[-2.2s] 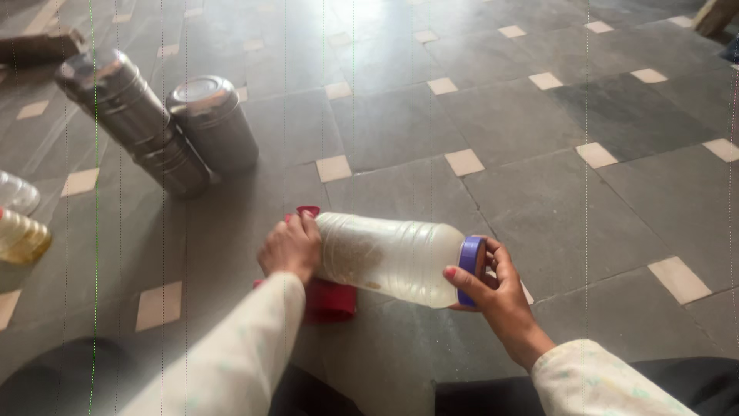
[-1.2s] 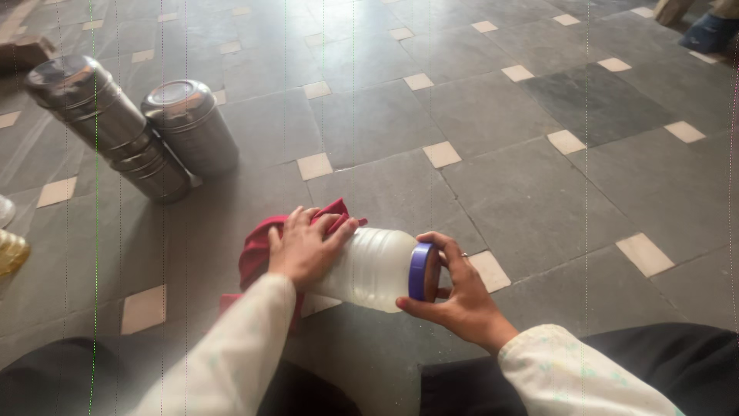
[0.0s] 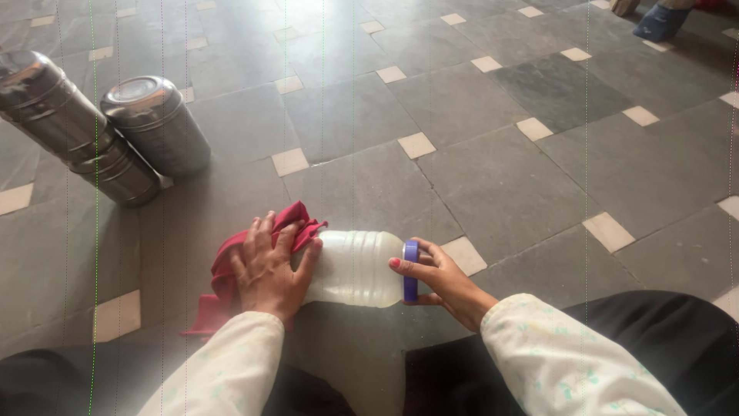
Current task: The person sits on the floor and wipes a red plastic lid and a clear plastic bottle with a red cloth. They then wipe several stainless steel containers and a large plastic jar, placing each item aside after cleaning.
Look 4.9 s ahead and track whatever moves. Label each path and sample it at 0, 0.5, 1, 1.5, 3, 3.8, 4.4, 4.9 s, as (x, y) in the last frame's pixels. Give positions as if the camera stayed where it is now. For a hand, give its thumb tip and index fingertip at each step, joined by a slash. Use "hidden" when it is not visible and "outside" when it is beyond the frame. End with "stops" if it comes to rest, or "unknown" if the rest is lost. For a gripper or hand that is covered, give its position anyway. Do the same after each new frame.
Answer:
large clear plastic jar with purple lid: (337, 267) (348, 231) (353, 224) (359, 227) (355, 243) stops
red cloth: (245, 260) (323, 255) (326, 223) (304, 220) (305, 236) (323, 256) (307, 245) (327, 262)
left hand: (318, 244)/(295, 223) (432, 239)/(404, 198) (411, 227)/(391, 189) (390, 218)/(364, 185) (396, 250)/(364, 208) (424, 284)/(390, 229) (401, 265)/(376, 217) (431, 302)/(408, 248)
right hand: (394, 262)/(416, 241) (405, 252)/(426, 206) (389, 263)/(426, 209) (398, 255)/(455, 199) (381, 305)/(410, 238) (390, 301)/(415, 238) (379, 307)/(412, 239) (391, 296)/(400, 248)

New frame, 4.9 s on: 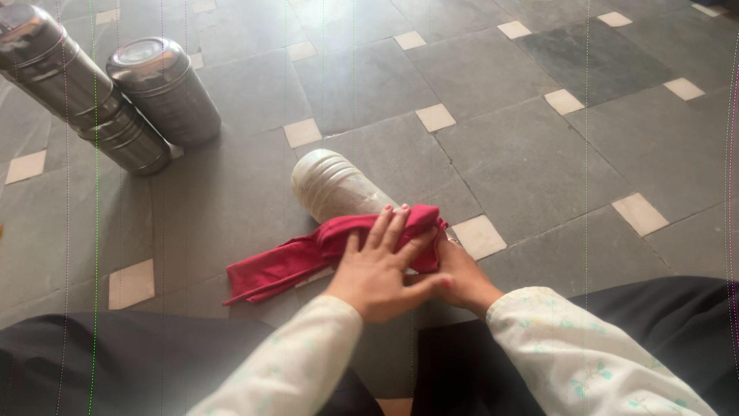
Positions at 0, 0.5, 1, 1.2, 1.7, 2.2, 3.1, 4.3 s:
large clear plastic jar with purple lid: (363, 220) (361, 219) (368, 223) (370, 223) (366, 229) (356, 239) (361, 233) (356, 222)
red cloth: (337, 243) (338, 249) (307, 199) (306, 193) (306, 251) (280, 261) (278, 219) (327, 269)
left hand: (446, 286)/(422, 229) (463, 309)/(426, 230) (378, 195)/(361, 166) (366, 180)/(347, 147) (345, 172)/(302, 164) (312, 179)/(285, 200) (317, 189)/(281, 163) (434, 295)/(420, 244)
right hand: (403, 279)/(413, 229) (408, 275)/(410, 245) (389, 286)/(424, 218) (388, 285)/(424, 217) (388, 293)/(417, 218) (395, 301)/(408, 216) (389, 297)/(409, 215) (406, 284)/(413, 212)

